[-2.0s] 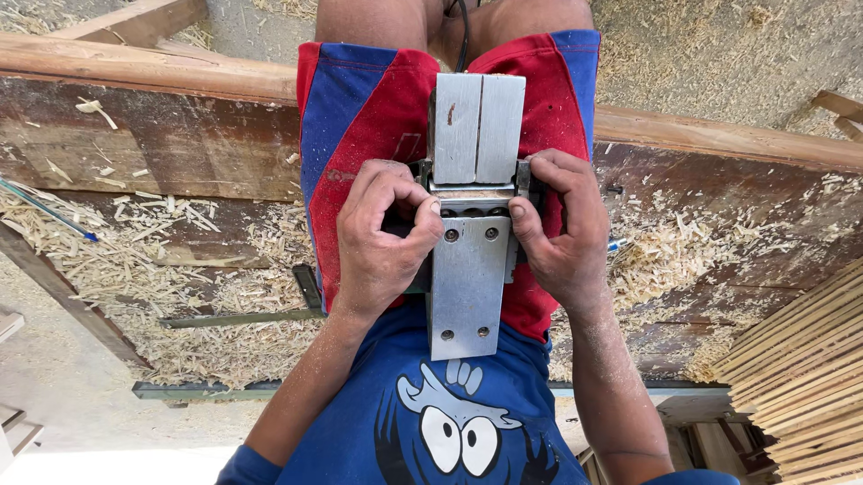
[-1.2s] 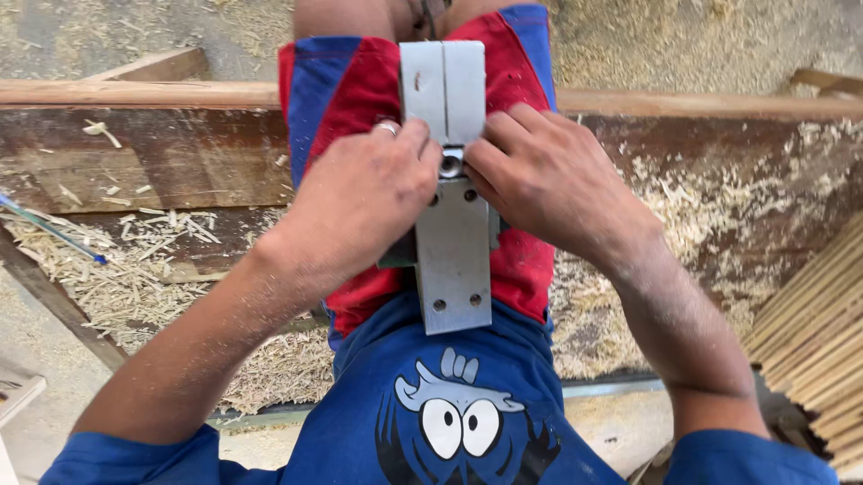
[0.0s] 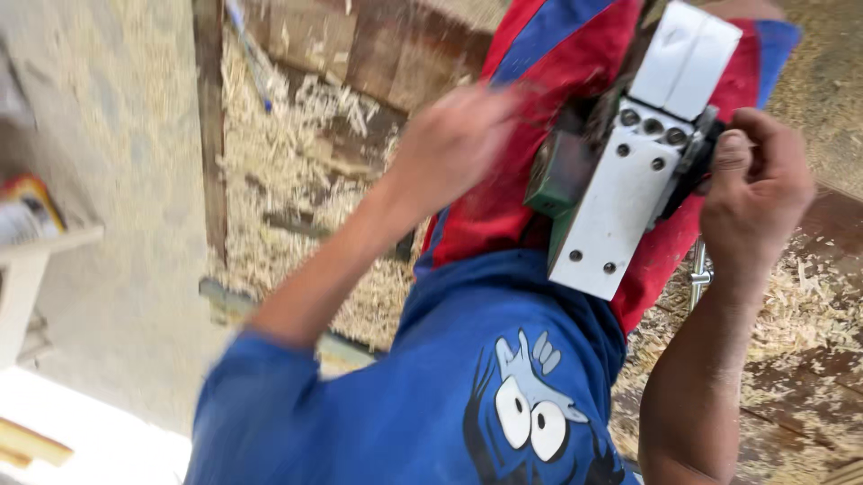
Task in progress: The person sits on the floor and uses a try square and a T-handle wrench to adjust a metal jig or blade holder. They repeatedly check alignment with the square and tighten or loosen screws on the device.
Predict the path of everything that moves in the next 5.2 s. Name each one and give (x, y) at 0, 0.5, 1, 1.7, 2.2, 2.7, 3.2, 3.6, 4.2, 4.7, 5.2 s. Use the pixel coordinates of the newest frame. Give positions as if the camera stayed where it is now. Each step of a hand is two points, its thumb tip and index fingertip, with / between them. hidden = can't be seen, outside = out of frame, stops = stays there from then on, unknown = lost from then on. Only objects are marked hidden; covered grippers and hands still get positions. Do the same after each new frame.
metal try square with dark handle: (317, 230) (317, 214) (403, 155) (508, 42) (519, 17) (666, 151) (677, 158) (696, 147) (702, 151) stops
left hand: (513, 125)/(516, 99) (403, 217)/(382, 198) (495, 140)/(474, 117) (624, 103)/(600, 72) (650, 84)/(631, 43) (669, 257)/(699, 229) (664, 243)/(672, 225) (669, 233)/(669, 220) stops
right hand: (737, 139)/(736, 124) (707, 140)/(726, 108) (685, 138)/(711, 117) (684, 132)/(710, 116) (714, 136)/(720, 115) (719, 126)/(725, 111) (717, 129)/(726, 111) (715, 130)/(731, 109) (714, 129)/(737, 106) (714, 134)/(742, 108) (713, 127)/(728, 109)

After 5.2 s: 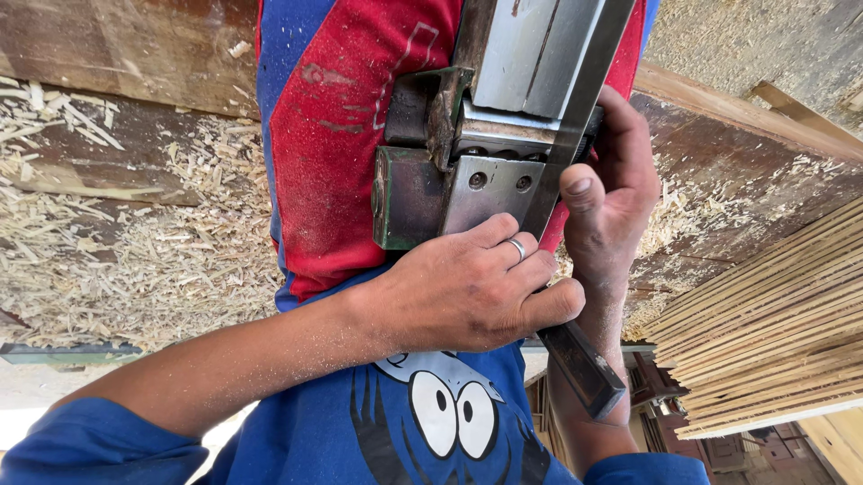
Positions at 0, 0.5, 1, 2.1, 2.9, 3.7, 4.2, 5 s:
metal try square with dark handle: (572, 129) (571, 125) (569, 129) (550, 134) (476, 128) (473, 128) (473, 122) (365, 40)
electric hand planer with silver sole: (500, 160) (501, 159) (499, 159) (497, 158) (475, 162) (477, 161) (488, 162) (512, 157)
left hand: (549, 306)/(551, 291) (551, 309)/(550, 289) (545, 306)/(546, 290) (527, 320)/(539, 297) (487, 320)/(492, 292) (486, 318)/(486, 288) (484, 320)/(488, 288) (472, 146)/(425, 121)
right hand: (580, 183)/(592, 104) (585, 150)/(595, 92) (577, 150)/(601, 92) (580, 144)/(595, 94) (477, 137)/(598, 3) (474, 131)/(576, 5) (533, 108)/outside (561, 150)/(607, 100)

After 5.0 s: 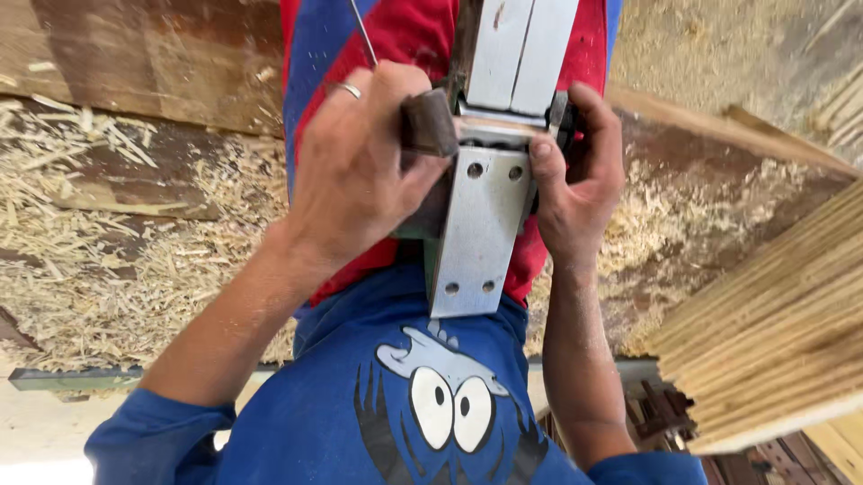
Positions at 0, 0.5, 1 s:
metal try square with dark handle: (364, 38) (365, 18) (488, 102)
left hand: (459, 129)/(417, 105) (463, 131)/(422, 100) (479, 287)/(490, 261)

